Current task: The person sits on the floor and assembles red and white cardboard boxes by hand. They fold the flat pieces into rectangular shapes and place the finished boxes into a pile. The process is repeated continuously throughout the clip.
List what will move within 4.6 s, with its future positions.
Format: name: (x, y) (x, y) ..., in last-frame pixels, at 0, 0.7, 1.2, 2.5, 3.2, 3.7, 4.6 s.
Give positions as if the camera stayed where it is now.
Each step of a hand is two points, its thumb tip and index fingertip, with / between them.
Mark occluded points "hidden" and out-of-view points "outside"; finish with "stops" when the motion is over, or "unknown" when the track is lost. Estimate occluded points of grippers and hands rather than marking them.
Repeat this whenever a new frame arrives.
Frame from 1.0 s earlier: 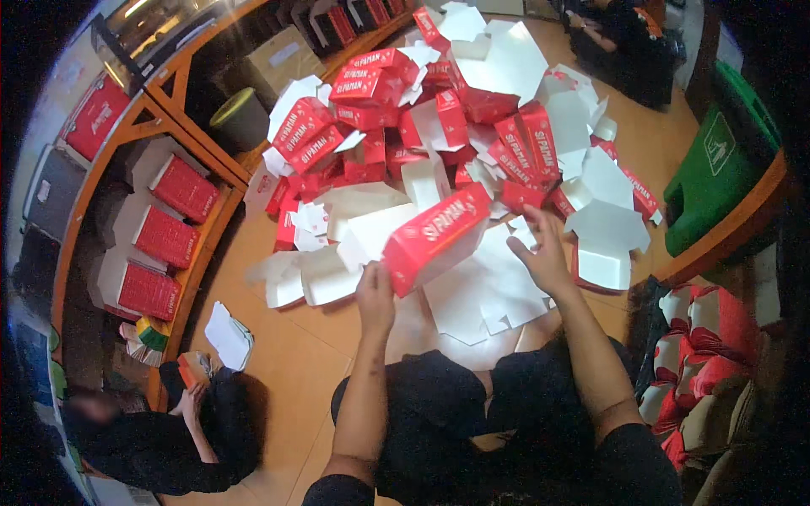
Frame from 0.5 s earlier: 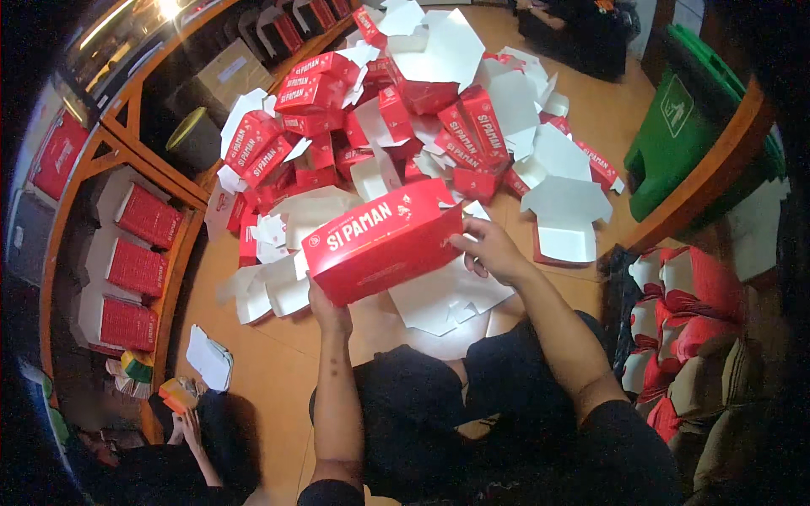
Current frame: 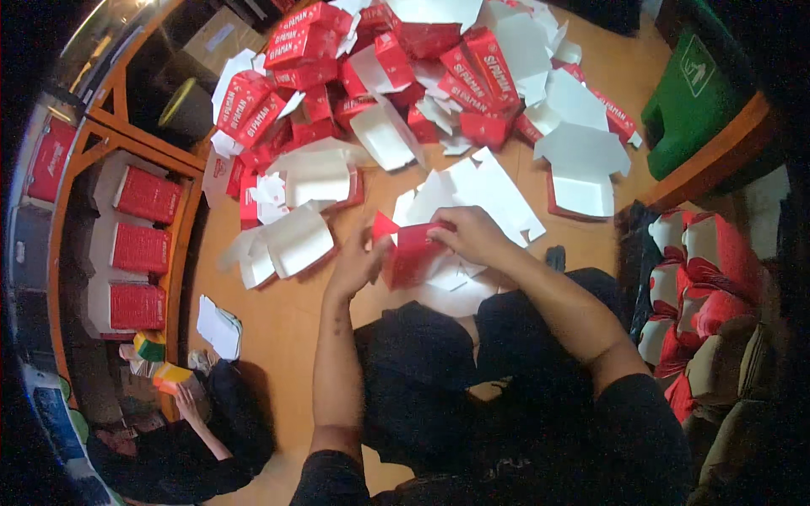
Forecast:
red and white folded cardboard box: (413, 253) (420, 270) (415, 269) (410, 250) (324, 202) stops
flat red and white box blank: (471, 202) (471, 202) (471, 202) (471, 202) (462, 212) (412, 222) (386, 220)
flat white die-cut cardboard sheet: hidden hidden hidden hidden (504, 205) (433, 246) (482, 222)
left hand: (380, 235)/(379, 223) (409, 262)/(390, 260) (403, 273)/(399, 282) (387, 244)/(381, 256) (437, 231)/(429, 221) (438, 253)/(422, 250) (376, 218)/(384, 216)
right hand: (435, 229)/(440, 230) (424, 255)/(433, 257) (417, 258)/(423, 257) (426, 246)/(416, 228) (507, 211)/(512, 203) (427, 240)/(438, 237) (453, 226)/(436, 193)

